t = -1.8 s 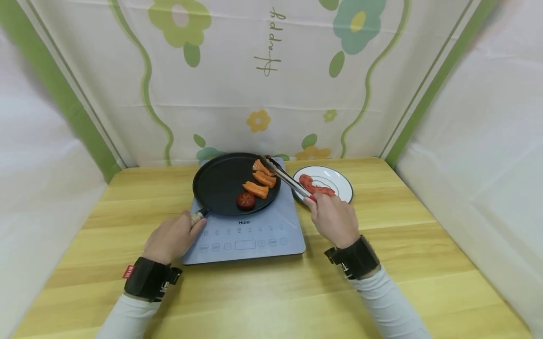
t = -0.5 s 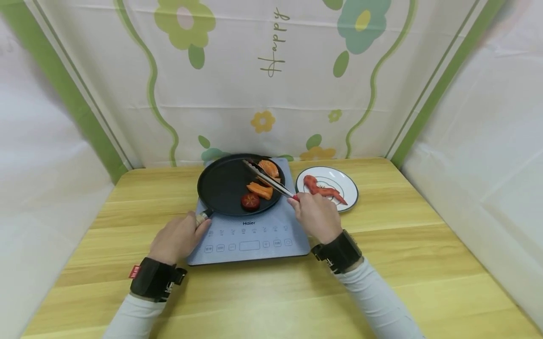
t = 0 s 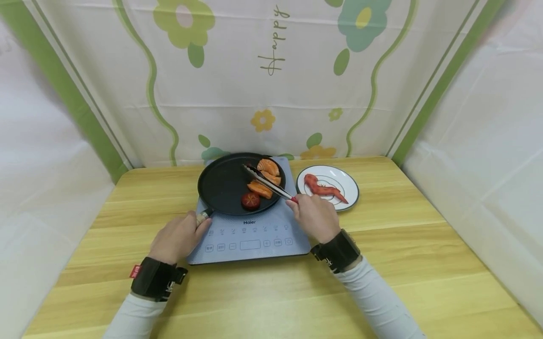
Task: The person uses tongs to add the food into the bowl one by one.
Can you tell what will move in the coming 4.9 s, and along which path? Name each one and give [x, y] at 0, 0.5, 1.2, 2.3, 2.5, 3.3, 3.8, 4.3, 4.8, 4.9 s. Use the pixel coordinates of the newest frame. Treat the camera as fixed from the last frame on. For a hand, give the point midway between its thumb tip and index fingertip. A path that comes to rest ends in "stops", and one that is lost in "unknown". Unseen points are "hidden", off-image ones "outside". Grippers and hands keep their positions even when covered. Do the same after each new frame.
metal tongs with red handles: [271, 185] [271, 184] [278, 178] [291, 168] [299, 165] [323, 170] [329, 177] [330, 184] [332, 189] [332, 191]
right hand: [293, 208] [293, 208] [299, 204] [313, 195] [320, 194] [345, 199] [351, 207] [353, 212] [354, 217] [355, 219]

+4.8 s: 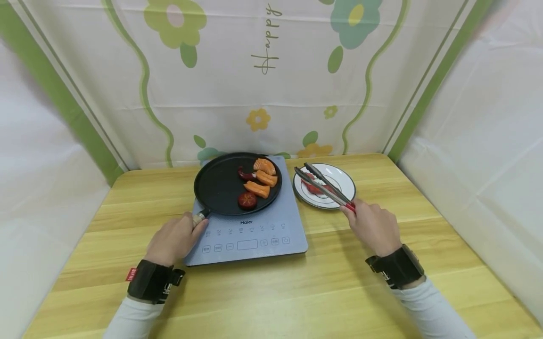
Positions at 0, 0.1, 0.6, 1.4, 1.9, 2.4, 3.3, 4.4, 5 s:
metal tongs with red handles: [327, 187] [327, 189] [331, 199] [335, 203] [337, 203] [339, 197] [341, 186] stops
long red piece of meat: [316, 187] [316, 187] [316, 187] [316, 187] [316, 187] [322, 184] [325, 173] [325, 167] [325, 166]
right hand: [350, 215] [350, 216] [356, 226] [361, 227] [361, 225] [360, 219] [366, 209] stops

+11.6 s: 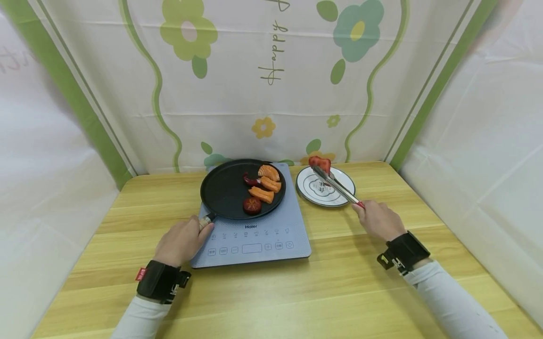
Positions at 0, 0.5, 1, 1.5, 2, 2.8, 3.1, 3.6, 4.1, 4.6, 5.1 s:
metal tongs with red handles: [339, 186] [336, 186] [333, 186] [331, 185] [329, 185] [324, 184] [323, 183] [319, 184] [315, 185] [311, 186] [306, 188]
long red piece of meat: [322, 164] [319, 164] [317, 162] [314, 162] [311, 161] [305, 160] [304, 159] [299, 158] [295, 160] [292, 161] [286, 162]
right hand: [361, 214] [359, 214] [356, 213] [354, 213] [352, 214] [347, 213] [345, 212] [342, 213] [339, 213] [336, 215] [329, 217]

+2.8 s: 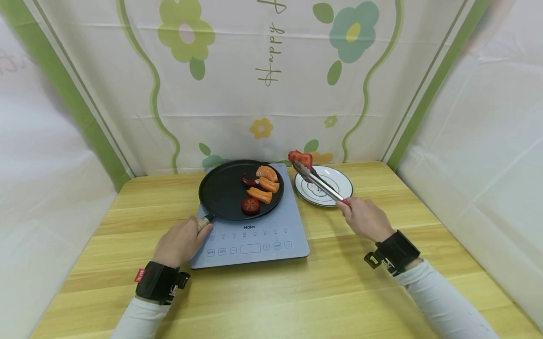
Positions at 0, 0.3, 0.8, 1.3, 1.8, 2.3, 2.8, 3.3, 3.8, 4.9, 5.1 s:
metal tongs with red handles: [322, 184] [321, 183] [316, 184] [313, 185] [309, 186] [304, 188] [298, 189] [293, 190] [289, 192] [278, 192] [277, 192]
long red piece of meat: [303, 160] [301, 159] [297, 159] [293, 160] [290, 161] [284, 162] [276, 163] [270, 165] [266, 166] [254, 167] [253, 167]
right hand: [344, 212] [343, 212] [340, 212] [336, 213] [334, 215] [327, 216] [321, 218] [317, 220] [313, 220] [303, 221] [302, 221]

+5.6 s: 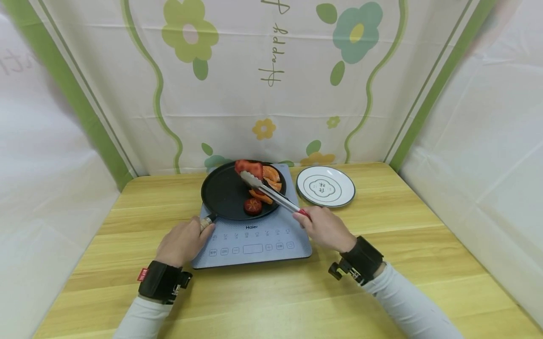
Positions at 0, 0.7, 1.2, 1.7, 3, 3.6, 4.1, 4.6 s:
metal tongs with red handles: [276, 195] [269, 198] [264, 198] [260, 198] [250, 197] stops
long red piece of meat: [251, 169] [245, 173] [239, 175] [235, 175] [227, 176] [226, 174] [227, 174] [224, 179]
right hand: [300, 223] [294, 226] [289, 226] [284, 225] [274, 222] [273, 218] stops

